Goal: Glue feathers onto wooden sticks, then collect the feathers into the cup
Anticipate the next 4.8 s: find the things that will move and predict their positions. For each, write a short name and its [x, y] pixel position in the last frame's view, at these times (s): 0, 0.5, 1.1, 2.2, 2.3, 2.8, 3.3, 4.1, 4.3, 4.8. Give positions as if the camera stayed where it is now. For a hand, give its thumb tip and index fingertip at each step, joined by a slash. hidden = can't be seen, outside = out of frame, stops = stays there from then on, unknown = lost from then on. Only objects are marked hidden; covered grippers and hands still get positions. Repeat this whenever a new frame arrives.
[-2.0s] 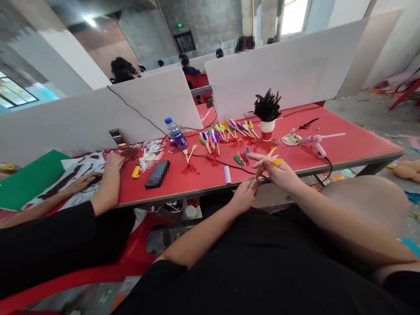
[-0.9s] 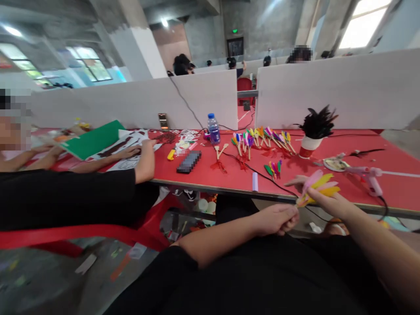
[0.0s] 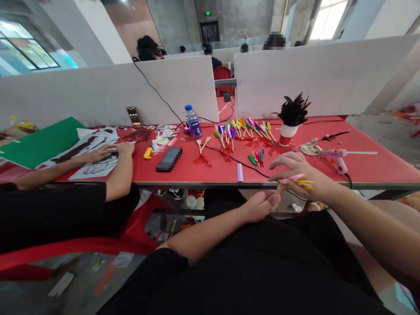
wooden stick with red tassel: [280, 189] [280, 189] [281, 189] [286, 198] [286, 200] [289, 195] [283, 193] [280, 190] [281, 188] [257, 149]
pink and yellow feathers: [299, 181] [295, 174] [301, 181] [309, 224] [308, 227] [313, 207] [305, 189] [297, 184] [300, 196] [340, 205]
left hand: [281, 193]/[274, 206] [280, 192]/[274, 206] [282, 194]/[273, 206] [286, 205]/[280, 218] [287, 205]/[279, 217] [289, 203]/[281, 216] [285, 198]/[287, 206] [284, 194]/[277, 205] [286, 194]/[282, 203] [256, 160]/[253, 170]
right hand: [278, 181]/[270, 182] [277, 178]/[288, 183] [281, 185]/[287, 191] [293, 209]/[297, 214] [292, 208]/[297, 214] [295, 201]/[291, 205] [287, 189]/[291, 197] [281, 186]/[284, 194] [284, 194]/[283, 198] [304, 215]/[308, 223]

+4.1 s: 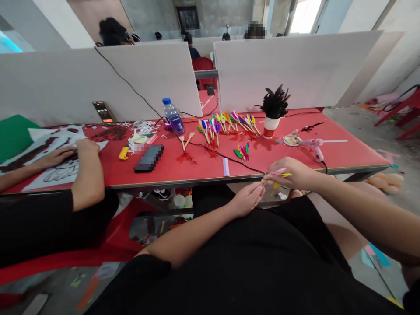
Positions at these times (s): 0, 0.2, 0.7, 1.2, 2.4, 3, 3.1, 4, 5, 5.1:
wooden stick with red tassel: [264, 182] [265, 180] [239, 143] hidden [181, 142] stops
pink and yellow feathers: [279, 175] [282, 186] [315, 191] [287, 185] [256, 136] [248, 150] stops
wooden stick with red tassel: [207, 137] [207, 137] [207, 137] [207, 137] [207, 137] hidden hidden [256, 173] [255, 180] [255, 180]
green, orange and blue feathers: [203, 127] [203, 127] [203, 127] [203, 127] [203, 127] [203, 126] [202, 126] [270, 155] [271, 168] [272, 168]
left hand: [267, 186]/[262, 196] [269, 186]/[266, 194] [239, 154]/[237, 164] [192, 129]/[189, 130] [244, 156]/[245, 159] [213, 138]/[206, 137] [210, 137]/[205, 136] [252, 180]/[253, 190] [251, 185]/[248, 195] [251, 184]/[248, 195]
right hand: [264, 179]/[268, 186] [267, 185]/[267, 189] [284, 204]/[288, 211] [271, 179]/[274, 191] [245, 142]/[251, 147] [270, 161]/[270, 159] [270, 166]/[273, 167] [258, 157]/[248, 166] [256, 169]/[267, 177] [256, 169]/[268, 177]

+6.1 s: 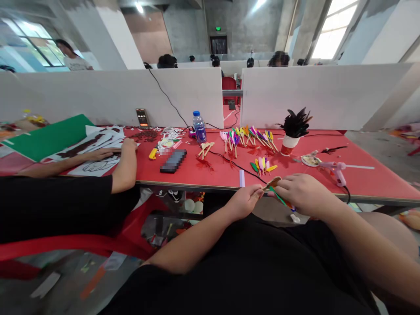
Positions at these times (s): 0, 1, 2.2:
wooden stick with red tassel: [270, 185] [249, 168] [208, 149]
green, orange and blue feathers: [283, 201] [288, 215] [260, 163]
left hand: [264, 190]/[260, 200] [248, 169]/[243, 180] [233, 158]/[234, 158]
right hand: [280, 193]/[279, 197] [269, 199]/[283, 204] [274, 159]/[279, 161]

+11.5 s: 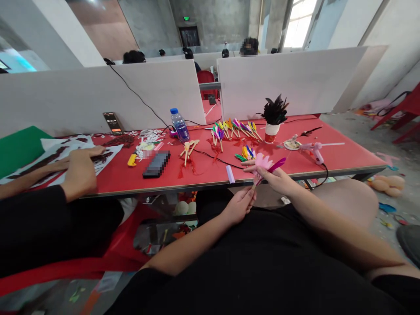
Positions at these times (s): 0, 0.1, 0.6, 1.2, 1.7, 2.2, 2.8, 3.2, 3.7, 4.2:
wooden stick with red tassel: [254, 186] [253, 185] [257, 185] [260, 190] [261, 190] [260, 194] [265, 191] [268, 193] [223, 159] [225, 162]
pink and magenta feathers: [265, 164] [265, 165] [268, 164] [274, 170] [276, 172] [278, 190] [286, 203] [294, 223] [290, 158] [243, 162]
left hand: [256, 188]/[254, 200] [257, 187]/[254, 198] [256, 192]/[256, 203] [261, 195]/[256, 207] [260, 194]/[255, 206] [261, 197]/[256, 207] [262, 198]/[258, 210] [261, 197]/[253, 208] [225, 167]/[222, 179] [227, 171]/[224, 182]
right hand: [256, 167]/[243, 175] [256, 167]/[243, 175] [260, 173]/[256, 178] [259, 178]/[264, 187] [262, 179]/[264, 188] [267, 192]/[265, 196] [269, 201]/[273, 206] [269, 216]/[283, 217] [268, 162]/[285, 169] unknown

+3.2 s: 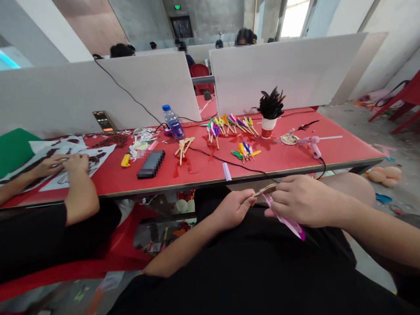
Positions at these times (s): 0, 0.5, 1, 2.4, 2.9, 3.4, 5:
wooden stick with red tassel: [264, 190] [217, 156] [220, 159] [245, 169] [208, 158] [232, 168] [240, 140]
pink and magenta feathers: [289, 222] [286, 154] [236, 160] [236, 160] [236, 160] [235, 160] [255, 147]
single pink feather: hidden [224, 139] [227, 144] [260, 164] [256, 139] hidden hidden
left hand: [257, 194]/[249, 204] [219, 165]/[217, 176] [222, 168]/[220, 179] [238, 178]/[237, 187] [213, 167]/[209, 173] [232, 174]/[230, 172] [239, 143]/[237, 143]
right hand: [265, 214]/[279, 214] [264, 158]/[282, 164] unknown

